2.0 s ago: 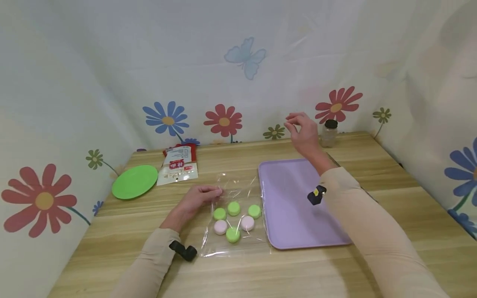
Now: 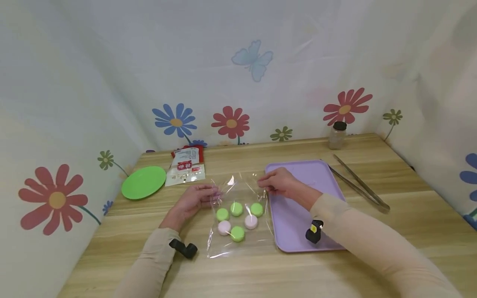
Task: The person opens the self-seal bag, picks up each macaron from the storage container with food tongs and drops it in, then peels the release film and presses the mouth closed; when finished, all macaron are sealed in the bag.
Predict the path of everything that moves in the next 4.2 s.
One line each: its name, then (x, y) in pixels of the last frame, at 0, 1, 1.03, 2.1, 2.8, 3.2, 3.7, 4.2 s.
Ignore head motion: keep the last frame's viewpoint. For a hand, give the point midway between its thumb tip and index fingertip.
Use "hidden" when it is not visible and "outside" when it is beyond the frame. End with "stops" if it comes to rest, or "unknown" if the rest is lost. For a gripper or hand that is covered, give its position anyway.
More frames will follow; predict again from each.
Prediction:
left hand: (214, 188) (209, 180) (209, 179) (206, 179) stops

